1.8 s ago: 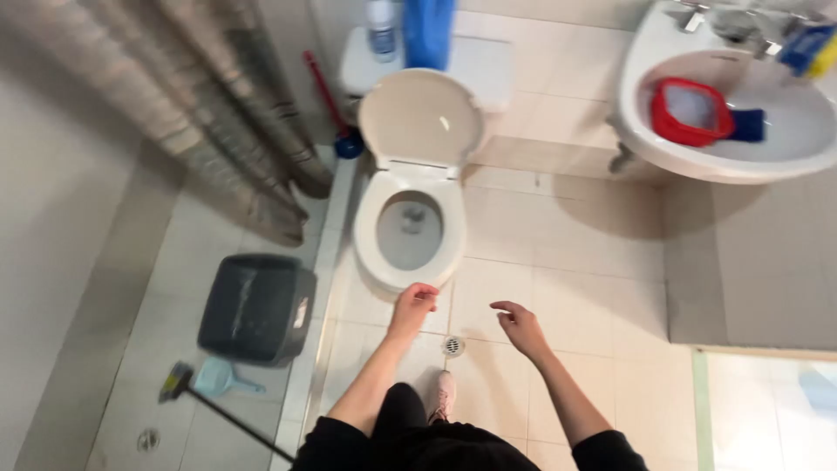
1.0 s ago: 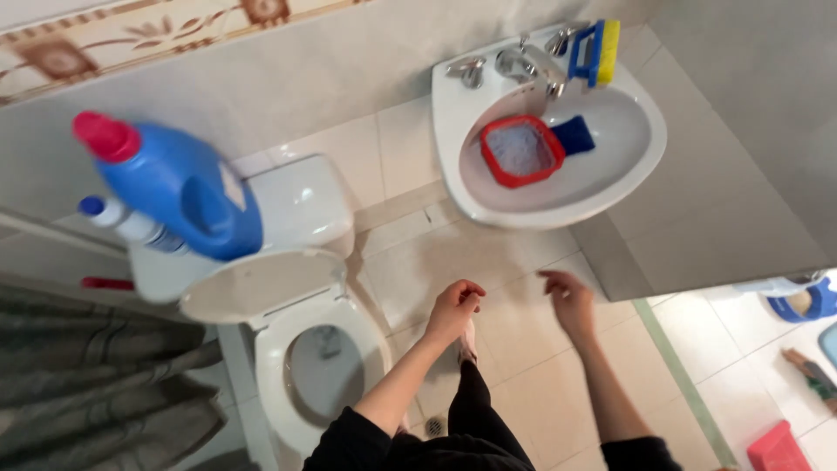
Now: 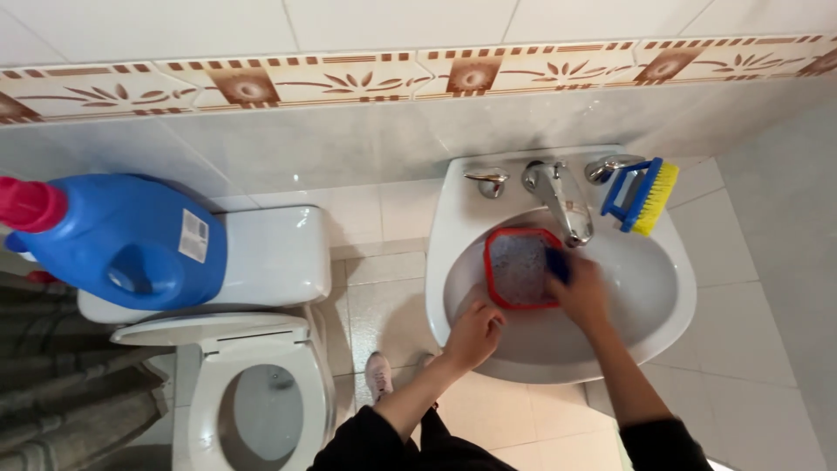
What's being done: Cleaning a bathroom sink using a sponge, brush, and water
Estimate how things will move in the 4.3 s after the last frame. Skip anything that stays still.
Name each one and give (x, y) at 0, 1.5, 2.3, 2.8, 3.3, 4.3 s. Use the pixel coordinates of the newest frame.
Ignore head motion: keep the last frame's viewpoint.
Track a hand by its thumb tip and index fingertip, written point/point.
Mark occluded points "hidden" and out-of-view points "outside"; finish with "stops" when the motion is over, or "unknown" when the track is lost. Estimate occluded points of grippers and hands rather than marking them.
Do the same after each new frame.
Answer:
dark blue sponge: (558, 266) (456, 200) (491, 202) (514, 193) (444, 201) (516, 255)
left hand: (497, 325)/(504, 323) (447, 272)/(425, 234) (461, 283)/(440, 234) (467, 283)/(456, 237) (453, 277)/(437, 229) (482, 321)/(455, 282)
right hand: (541, 276)/(557, 252) (456, 221)/(449, 198) (493, 220)/(493, 200) (503, 213)/(501, 192) (449, 220)/(440, 196) (505, 290)/(502, 245)

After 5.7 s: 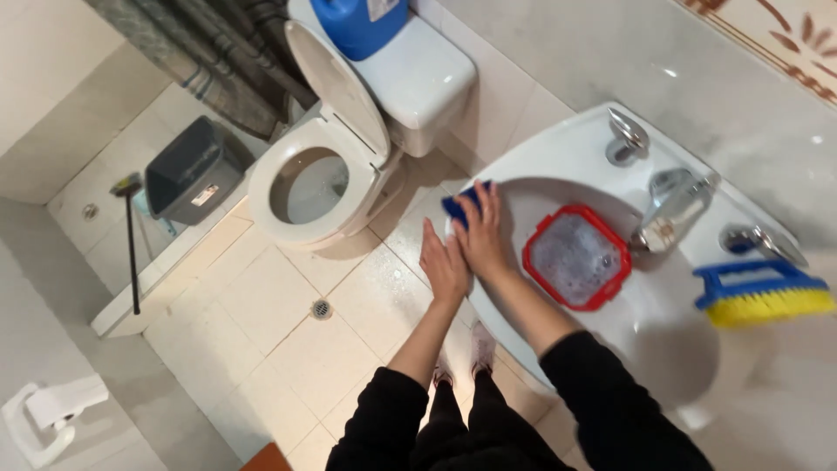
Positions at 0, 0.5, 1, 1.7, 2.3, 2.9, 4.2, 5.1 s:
dark blue sponge: (463, 204) (487, 285) (515, 311) (569, 248) (571, 242) (602, 262) (667, 202) (652, 225)
blue and yellow scrub brush: (762, 293) (762, 293) (762, 293) (762, 293) (762, 293) (722, 317) (511, 245) (511, 245)
left hand: (451, 237)/(427, 220) (460, 226)/(437, 217) (478, 232)/(435, 215) (567, 306)/(544, 268) (688, 332)/(689, 284) (699, 338)/(666, 293) (629, 267)/(622, 228) (636, 252)/(641, 200)
right hand: (455, 221)/(457, 197) (485, 289)/(487, 267) (514, 321)/(514, 297) (539, 264)/(556, 230) (586, 262)/(592, 243) (607, 283)/(622, 253) (669, 201)/(678, 187) (655, 225)/(663, 227)

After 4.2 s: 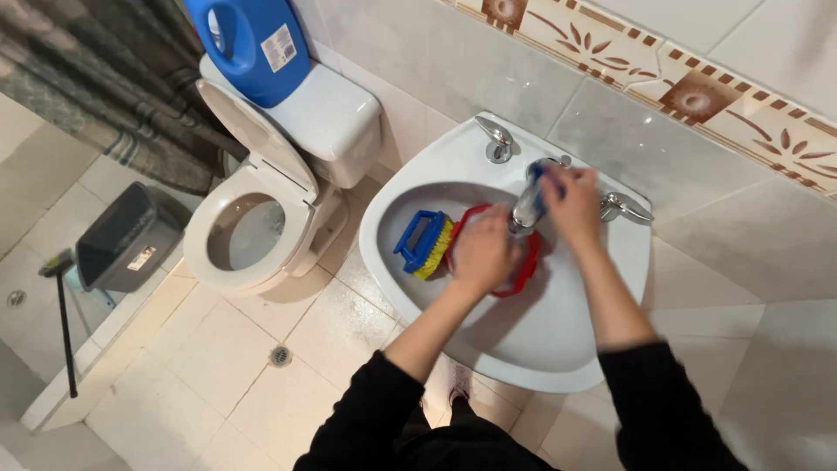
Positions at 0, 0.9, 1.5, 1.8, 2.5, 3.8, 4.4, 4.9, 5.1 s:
dark blue sponge: (543, 181) (540, 203) (529, 207) (515, 207) (514, 196) (526, 141) (495, 180) (487, 160) (470, 150)
left hand: (520, 240)/(507, 208) (528, 228)/(522, 182) (526, 232)/(503, 164) (537, 257)/(504, 204) (525, 269)/(502, 214) (528, 227)/(522, 198) (511, 230)/(503, 210) (452, 225)/(448, 206) (426, 237)/(428, 212)
right hand: (543, 179)/(549, 166) (542, 203)/(549, 204) (533, 208)/(533, 196) (514, 208)/(507, 199) (520, 188)/(526, 189) (536, 139)/(527, 131) (501, 181)/(501, 174) (469, 149)/(474, 151) (475, 152)/(477, 151)

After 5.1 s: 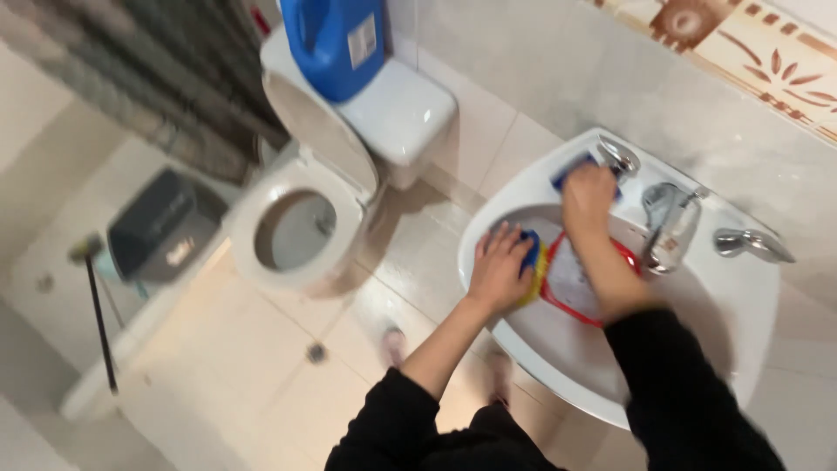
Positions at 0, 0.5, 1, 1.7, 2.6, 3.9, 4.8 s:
dark blue sponge: (575, 174) (604, 204) (588, 194) (677, 221) (671, 204) (589, 271) (702, 247)
left hand: (531, 270)/(533, 242) (525, 246)/(534, 208) (526, 218)/(553, 192) (536, 209)/(575, 202) (545, 212)/(583, 202) (554, 262)/(575, 243) (620, 302)/(608, 280)
right hand: (583, 176)/(583, 175) (607, 213)/(620, 200) (595, 199)/(606, 186) (642, 225)/(668, 214) (642, 209)/(647, 205) (576, 268)/(591, 258) (687, 255)/(712, 236)

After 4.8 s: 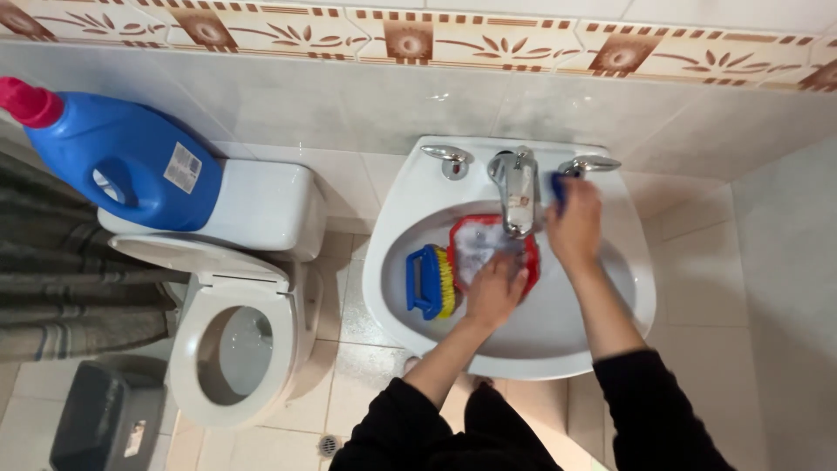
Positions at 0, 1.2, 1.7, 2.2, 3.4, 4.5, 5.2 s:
dark blue sponge: (560, 191) (586, 165) (467, 152) (489, 164) (536, 161) (538, 175) (570, 182)
left hand: (526, 272)/(510, 257) (533, 215)/(510, 201) (559, 211)/(539, 194) (582, 213)/(524, 189) (581, 213)/(514, 188) (561, 240)/(506, 185) (534, 238)/(480, 196)
right hand: (554, 204)/(561, 179) (578, 168)/(585, 150) (473, 157)/(465, 147) (491, 163)/(485, 156) (532, 149)/(546, 155) (527, 171)/(539, 174) (566, 194)/(576, 170)

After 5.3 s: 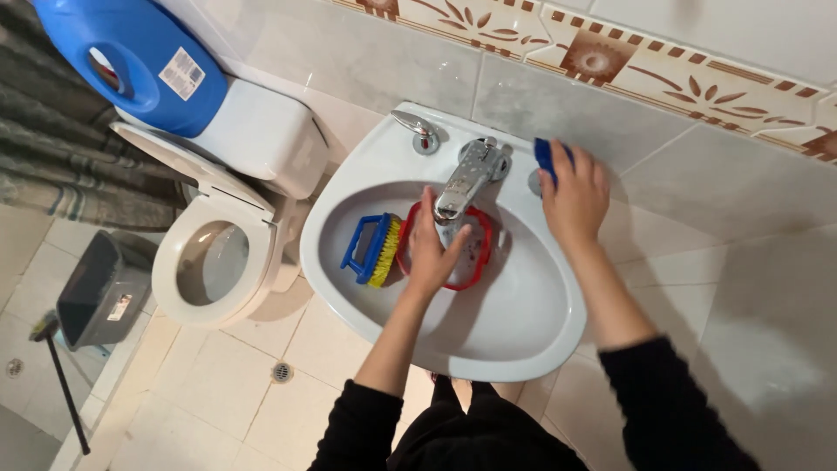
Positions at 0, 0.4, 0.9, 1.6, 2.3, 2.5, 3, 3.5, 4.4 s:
dark blue sponge: (548, 157) (556, 168) (560, 175) (553, 175) (523, 185) (517, 194) (516, 188) (553, 203) (520, 140)
left hand: (469, 229)/(426, 187) (517, 256)/(517, 226) (535, 230)/(540, 171) (532, 226)/(537, 177) (527, 245)/(503, 199) (510, 253)/(502, 215) (507, 252)/(497, 216) (524, 252)/(521, 208) (523, 230)/(528, 198)
right hand: (541, 171)/(556, 143) (548, 182)/(568, 163) (551, 153)/(570, 166) (547, 193)/(560, 160) (516, 202)/(509, 182) (517, 214)/(514, 191) (501, 202)/(501, 190) (561, 213)/(563, 192) (526, 146)/(525, 138)

